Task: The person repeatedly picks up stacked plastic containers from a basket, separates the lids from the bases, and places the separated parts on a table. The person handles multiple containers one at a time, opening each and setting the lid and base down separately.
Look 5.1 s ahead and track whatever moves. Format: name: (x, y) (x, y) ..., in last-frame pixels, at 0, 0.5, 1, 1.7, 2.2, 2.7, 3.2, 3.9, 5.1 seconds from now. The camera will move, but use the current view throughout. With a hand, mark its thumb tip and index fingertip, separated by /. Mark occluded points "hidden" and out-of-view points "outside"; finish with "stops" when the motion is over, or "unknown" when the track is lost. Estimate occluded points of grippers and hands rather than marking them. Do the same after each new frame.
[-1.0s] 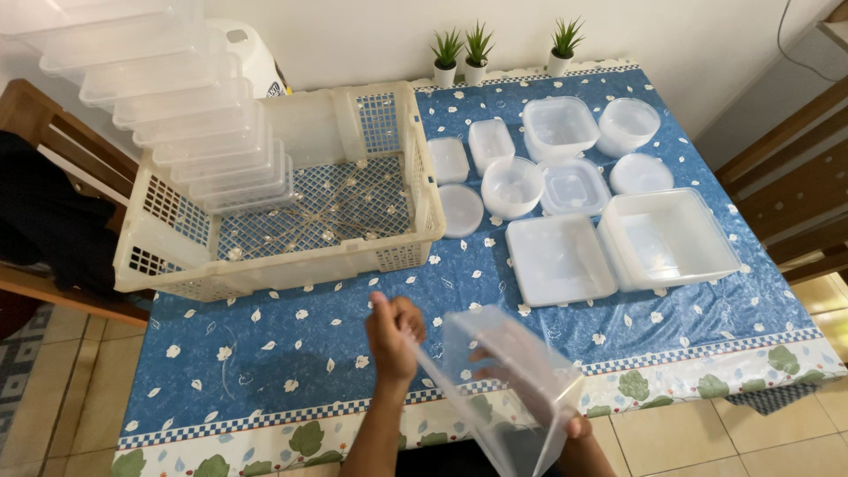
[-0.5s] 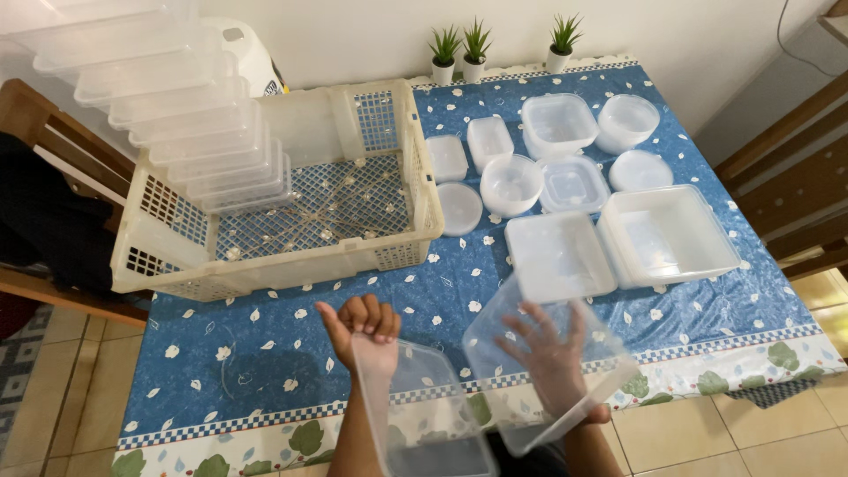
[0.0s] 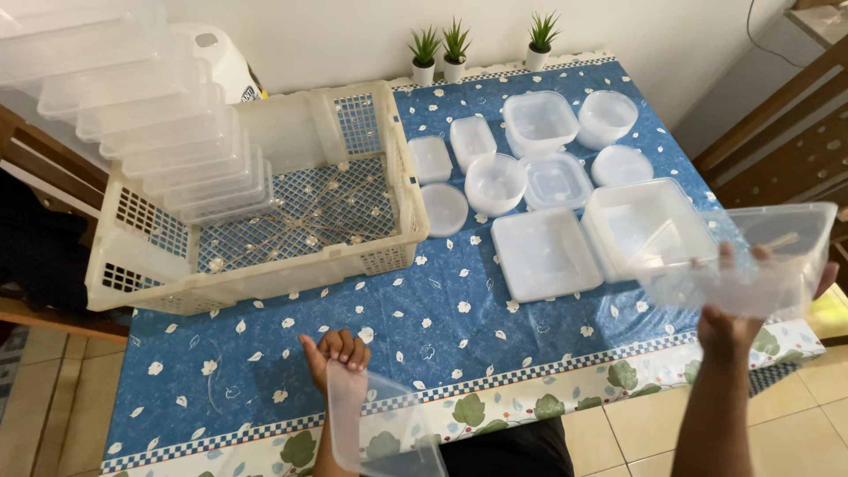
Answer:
large clear square container base: (735, 260) (679, 224) (661, 225) (651, 227) stops
large clear square lid: (382, 427) (380, 416) (377, 418) (379, 419) (395, 410) (408, 372) (484, 296) (546, 254) (544, 257)
left hand: (294, 336)/(332, 358) (300, 335)/(335, 357) (298, 336)/(334, 358) (298, 336)/(335, 358) (302, 337)/(340, 359) (319, 342)/(351, 363) (323, 340)/(361, 346) stops
right hand: (713, 309)/(794, 265) (698, 274)/(751, 237) (679, 256)/(703, 235) (647, 275)/(665, 254) (525, 333)/(529, 316) (468, 397)/(452, 391) (557, 328)/(550, 325) (564, 307)/(567, 292) (538, 302)/(553, 282)

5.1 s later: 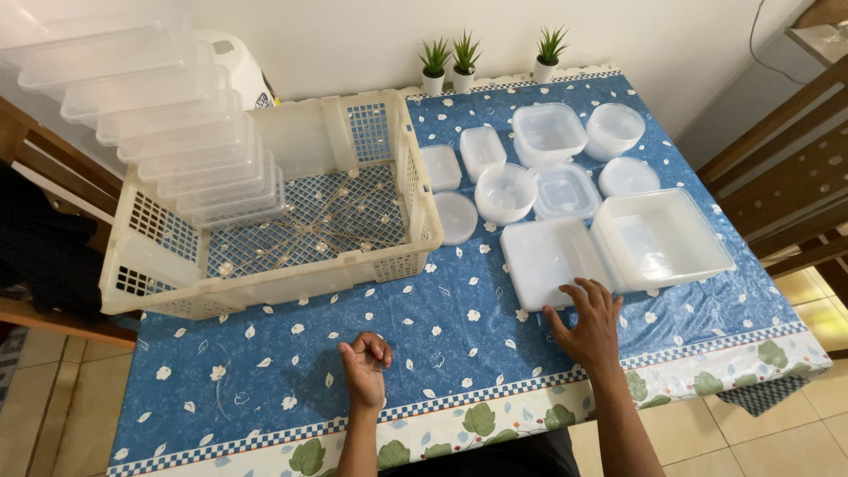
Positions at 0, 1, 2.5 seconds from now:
small clear lidded container: hidden (78, 26) (482, 366)
left hand: (334, 346)/(376, 356) (190, 87)/(164, 77) (467, 384)/(456, 374)
right hand: (547, 310)/(562, 291) (473, 381)/(480, 351) (470, 395)/(494, 322)

